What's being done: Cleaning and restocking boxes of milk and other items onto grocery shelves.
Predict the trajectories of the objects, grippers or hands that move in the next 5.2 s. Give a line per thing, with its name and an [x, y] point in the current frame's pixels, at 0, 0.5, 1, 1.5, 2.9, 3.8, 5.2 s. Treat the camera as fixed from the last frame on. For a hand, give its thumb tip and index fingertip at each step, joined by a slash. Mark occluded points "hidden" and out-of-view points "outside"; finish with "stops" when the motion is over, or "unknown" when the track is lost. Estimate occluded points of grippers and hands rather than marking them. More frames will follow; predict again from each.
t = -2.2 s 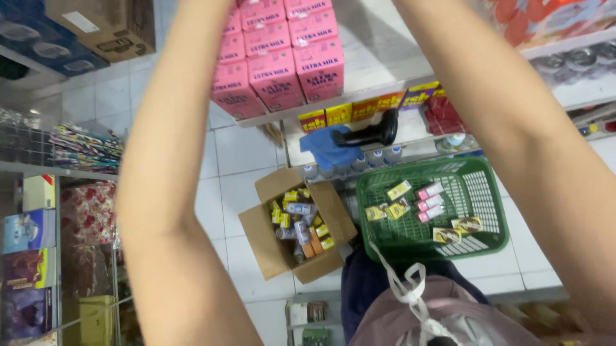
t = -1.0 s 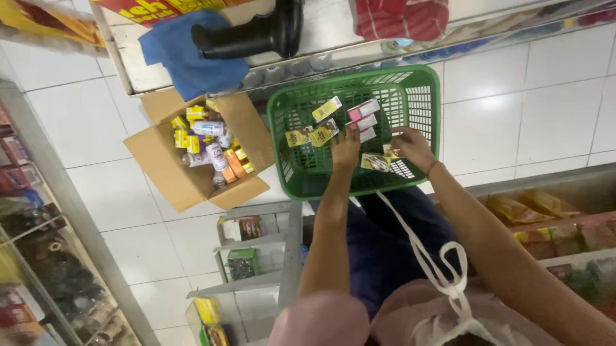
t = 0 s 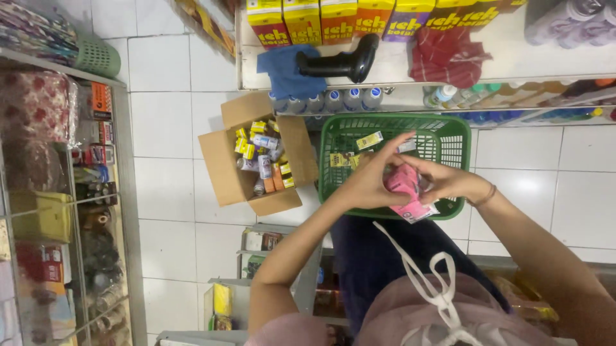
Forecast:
pink Ultra Milk carton: [412, 200] [400, 148] [467, 118] [434, 141] [476, 127] [453, 131] hidden
pink Ultra Milk carton: [402, 179] [436, 153] [478, 153] [485, 145] [533, 136] [528, 141] [448, 182]
black barcode scanner: [342, 63] [356, 57] [374, 71] [372, 130] [383, 92] [389, 63] [389, 63]
left hand: [409, 204]/[415, 134] [362, 81]/[364, 48] [367, 89]/[366, 64] [410, 165]/[398, 145] [392, 119]/[373, 93] [415, 147]/[420, 103] unknown
right hand: [418, 205]/[393, 161] [416, 161]/[392, 122] [470, 131]/[437, 106] [432, 156]/[436, 96] [476, 138]/[501, 83] [448, 157]/[502, 86] [419, 181]/[444, 105]

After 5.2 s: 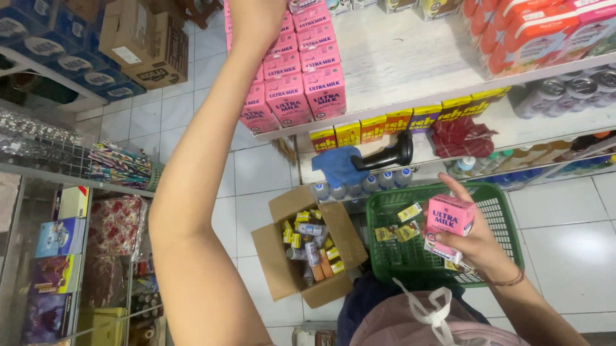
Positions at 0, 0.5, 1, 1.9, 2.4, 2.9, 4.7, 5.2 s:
pink Ultra Milk carton: [448, 227] [443, 225] [454, 210] [517, 196] [519, 201] [502, 203] outside hidden
black barcode scanner: [387, 156] [387, 156] [387, 156] [410, 178] [425, 261] [405, 152] [384, 154] [384, 154]
right hand: [436, 237]/[442, 176] [431, 238]/[433, 176] [455, 208]/[437, 178] [532, 202]/[521, 168] [535, 206]/[527, 172] [520, 196]/[510, 181] outside unknown

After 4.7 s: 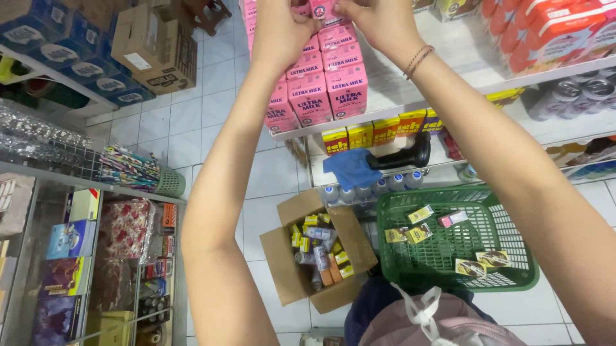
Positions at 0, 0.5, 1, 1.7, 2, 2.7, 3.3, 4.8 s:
pink Ultra Milk carton: [453, 218] [453, 218] [453, 218] [453, 218] [435, 215] [457, 220] [431, 235] [513, 311]
blue cloth: [350, 168] [350, 168] [350, 168] [350, 168] [350, 168] [350, 168] [340, 176] [483, 288]

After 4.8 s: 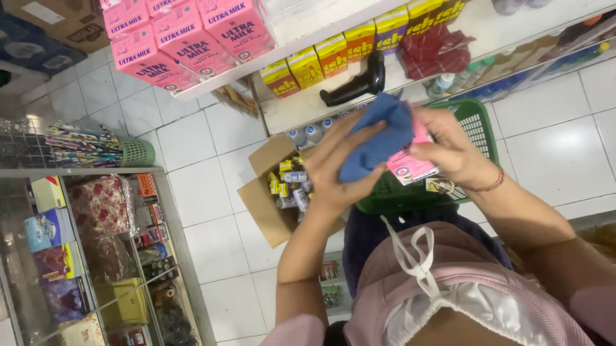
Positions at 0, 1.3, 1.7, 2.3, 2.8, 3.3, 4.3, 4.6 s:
pink Ultra Milk carton: [412, 154] [458, 96] [432, 130] [519, 80] [529, 113] outside outside outside
blue cloth: [378, 136] [409, 177] [399, 134] [299, 122] [288, 120] stops
red checked cloth: [435, 52] [435, 52] [435, 52] [435, 52] [419, 71] [495, 147] [536, 132] [530, 144]
left hand: [387, 161]/[375, 124] [403, 191]/[400, 159] [411, 158]/[384, 113] [314, 131]/[298, 115] [417, 92]/[414, 57] [532, 157]/[508, 118] [550, 180]/[561, 118] [551, 169]/[545, 129]
right hand: [410, 151]/[394, 133] [500, 80]/[430, 91] [430, 115]/[392, 108] [571, 63]/[506, 54] [540, 119]/[503, 112] [544, 138]/[514, 124] [590, 166]/[562, 142] [602, 143]/[569, 137]

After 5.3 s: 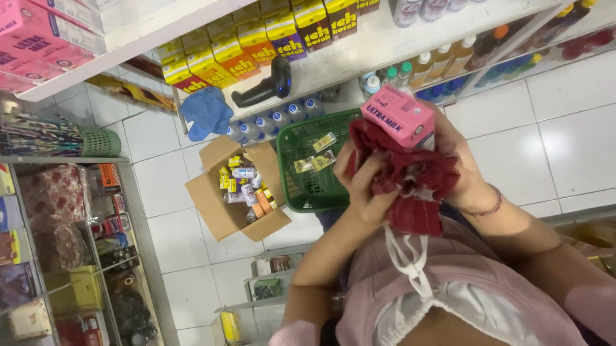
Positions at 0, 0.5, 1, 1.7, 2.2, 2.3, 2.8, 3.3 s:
pink Ultra Milk carton: [399, 120] [390, 125] [402, 60] [363, 76] [346, 80] [353, 79] [353, 80] [351, 90]
black barcode scanner: [267, 86] [267, 86] [267, 86] [266, 79] [286, 77] [285, 85] [308, 195] [299, 80]
red checked cloth: [404, 181] [326, 112] [321, 100] [241, 23] stops
left hand: [410, 187]/[397, 185] [369, 126]/[340, 110] [361, 136]/[345, 112] [272, 97]/[260, 70] [279, 96]/[272, 72] [276, 105]/[273, 92] [257, 204]/[284, 188] [287, 95]/[275, 82]
right hand: [438, 145]/[408, 98] [393, 131]/[379, 104] [430, 50]/[394, 42] [385, 60]/[361, 61] [350, 78]/[342, 51] [356, 81]/[351, 49] [359, 80]/[352, 49] [359, 85]/[354, 70]

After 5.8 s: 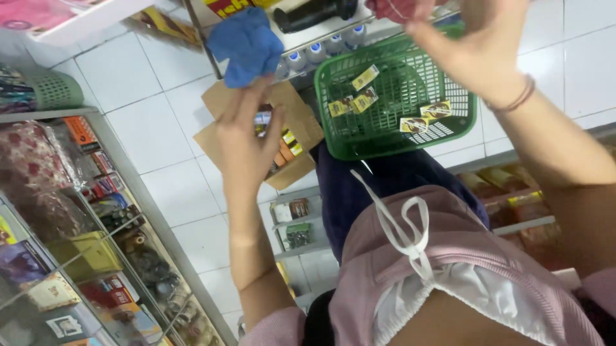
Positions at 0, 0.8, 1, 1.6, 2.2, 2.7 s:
blue cloth: [244, 45] [244, 45] [244, 45] [244, 45] [272, 61] [448, 64]
yellow and brown Ultra Milk carton: [364, 100] [364, 100] [366, 77] [451, 100] [424, 138] hidden
left hand: [281, 107]/[269, 82] [359, 95]/[356, 85] [359, 89]/[354, 84] [408, 100]/[403, 61] [276, 73]/[263, 62] [454, 129]/[460, 84]

